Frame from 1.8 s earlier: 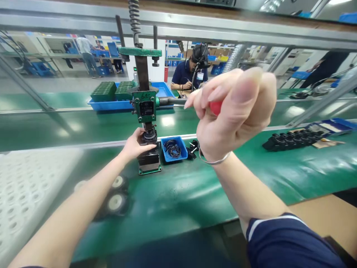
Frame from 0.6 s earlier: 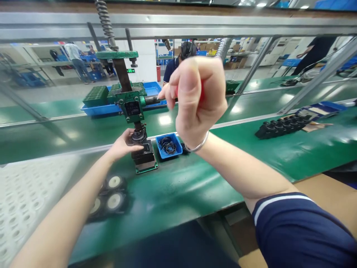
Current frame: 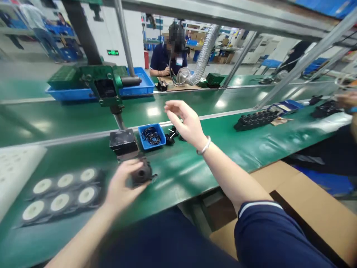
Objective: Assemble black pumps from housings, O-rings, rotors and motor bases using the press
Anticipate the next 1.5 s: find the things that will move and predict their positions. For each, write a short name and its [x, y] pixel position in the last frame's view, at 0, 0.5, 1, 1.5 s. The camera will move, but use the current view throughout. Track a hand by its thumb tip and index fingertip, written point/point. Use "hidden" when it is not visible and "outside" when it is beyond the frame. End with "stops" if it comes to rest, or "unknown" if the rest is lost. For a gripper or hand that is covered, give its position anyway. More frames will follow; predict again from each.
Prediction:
assembled black pump: [141, 173] [156, 172] stops
left hand: [146, 180]/[141, 165] [163, 181]/[159, 166] stops
right hand: [168, 115]/[166, 107] [157, 175]/[156, 157] stops

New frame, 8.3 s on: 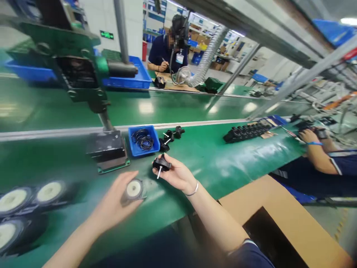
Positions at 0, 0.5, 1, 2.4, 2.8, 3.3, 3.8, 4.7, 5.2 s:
black motor base with white rotor: [134, 191] [132, 189] [131, 192] [123, 196] [123, 197] [123, 196] [125, 195] stops
black pump housing with white shaft: [161, 165] [146, 162] [128, 179] [133, 186] stops
left hand: [137, 197]/[137, 175] [137, 198]/[129, 171] [136, 200]/[127, 170] [134, 199]/[133, 181] stops
right hand: [165, 154]/[161, 157] [150, 153]/[146, 157] [129, 178]/[129, 173] [133, 192]/[133, 185] [134, 191]/[133, 185] [134, 191]/[133, 185] [131, 192]/[133, 185] stops

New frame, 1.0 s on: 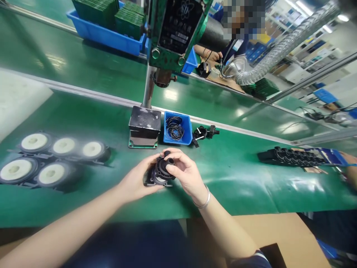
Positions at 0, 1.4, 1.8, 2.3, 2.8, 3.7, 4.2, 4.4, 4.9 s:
left hand: [161, 186]/[159, 155] [160, 185]/[165, 168] stops
right hand: [167, 166]/[166, 160] [162, 179]/[164, 172] [162, 178]/[164, 172] [162, 178]/[165, 172] [159, 178]/[164, 172] [159, 178]/[166, 172] [159, 179]/[167, 172] [158, 179]/[166, 173] [187, 173]/[189, 165]

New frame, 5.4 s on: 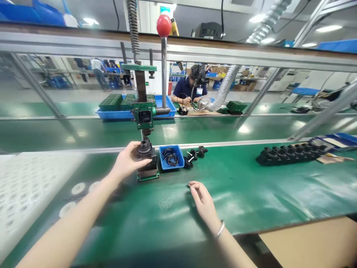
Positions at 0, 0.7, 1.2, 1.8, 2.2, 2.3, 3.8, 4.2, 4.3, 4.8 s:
press lever with red knob: [164, 63] [164, 63] [171, 68] [180, 99] [178, 94] [177, 93] hidden hidden [180, 112] [167, 90]
black motor base with white rotor: [143, 154] [144, 146] [145, 145] [146, 146] [145, 145] [145, 146] [145, 146] [144, 147] [143, 147] [158, 189]
black pump housing with white shaft: [145, 147] [146, 140] [147, 140] [147, 140] [147, 140] [146, 141] [146, 141] [146, 141] [145, 141] [166, 187]
left hand: [150, 160]/[143, 145] [150, 151]/[145, 138] [151, 151]/[145, 139] [152, 151]/[145, 140] [151, 152]/[144, 140] [151, 152]/[144, 140] [152, 150]/[145, 140] [151, 151]/[145, 140] [151, 150]/[144, 139] [165, 197]/[162, 181]
right hand: [193, 188]/[192, 191] [183, 100]/[184, 99] outside/[167, 21] [197, 62]/[185, 70] [197, 73]/[185, 80] [197, 74]/[185, 80] unknown

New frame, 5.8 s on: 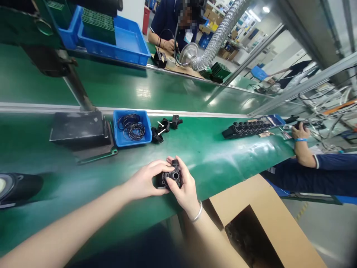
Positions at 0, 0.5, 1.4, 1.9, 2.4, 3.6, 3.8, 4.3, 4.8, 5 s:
black motor base with white rotor: [166, 179] [158, 180] [156, 181] [167, 195] [244, 240] [270, 187] [298, 179] outside [280, 166] [263, 160]
black pump housing with white shaft: [175, 175] [166, 175] [165, 176] [180, 194] hidden [293, 185] [329, 198] outside [297, 174] [272, 155]
left hand: [169, 190]/[174, 171] [168, 190]/[174, 172] [167, 190]/[174, 172] [169, 189]/[176, 174] [187, 217]/[179, 161] [217, 161]/[212, 158] [232, 173]/[222, 156] [249, 184]/[250, 156] [248, 169]/[232, 153] [237, 177]/[231, 159]
right hand: [167, 178]/[176, 157] [167, 178]/[174, 156] [167, 178]/[174, 156] [183, 186]/[183, 154] [197, 215]/[188, 169] [208, 182]/[234, 164] [218, 181]/[246, 168] [237, 185]/[261, 174] [230, 169]/[247, 156] [242, 157]/[251, 152]

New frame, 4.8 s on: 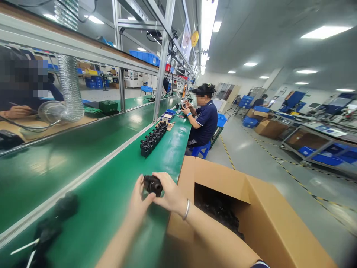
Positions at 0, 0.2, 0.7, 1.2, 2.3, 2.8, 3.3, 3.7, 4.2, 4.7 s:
black motor base with white rotor: [150, 185] [164, 164] [173, 136] [171, 132] stops
black pump housing with white shaft: [156, 186] [164, 157] [172, 132] [172, 128] stops
black pump housing with white shaft: [67, 205] [67, 205] [67, 205] [67, 205] [67, 205] [86, 196] [83, 202] [77, 205] outside hidden
left hand: [154, 189]/[145, 177] [162, 194]/[152, 178] [160, 194]/[157, 183] [159, 193]/[159, 183] outside/[158, 253] unknown
right hand: [151, 195]/[152, 173] [161, 164]/[163, 155] [170, 137]/[174, 135] [170, 134]/[173, 134] [87, 195]/[89, 186] [83, 186]/[84, 184] [85, 196]/[86, 192] [83, 196]/[84, 194] [3, 258]/outside unknown

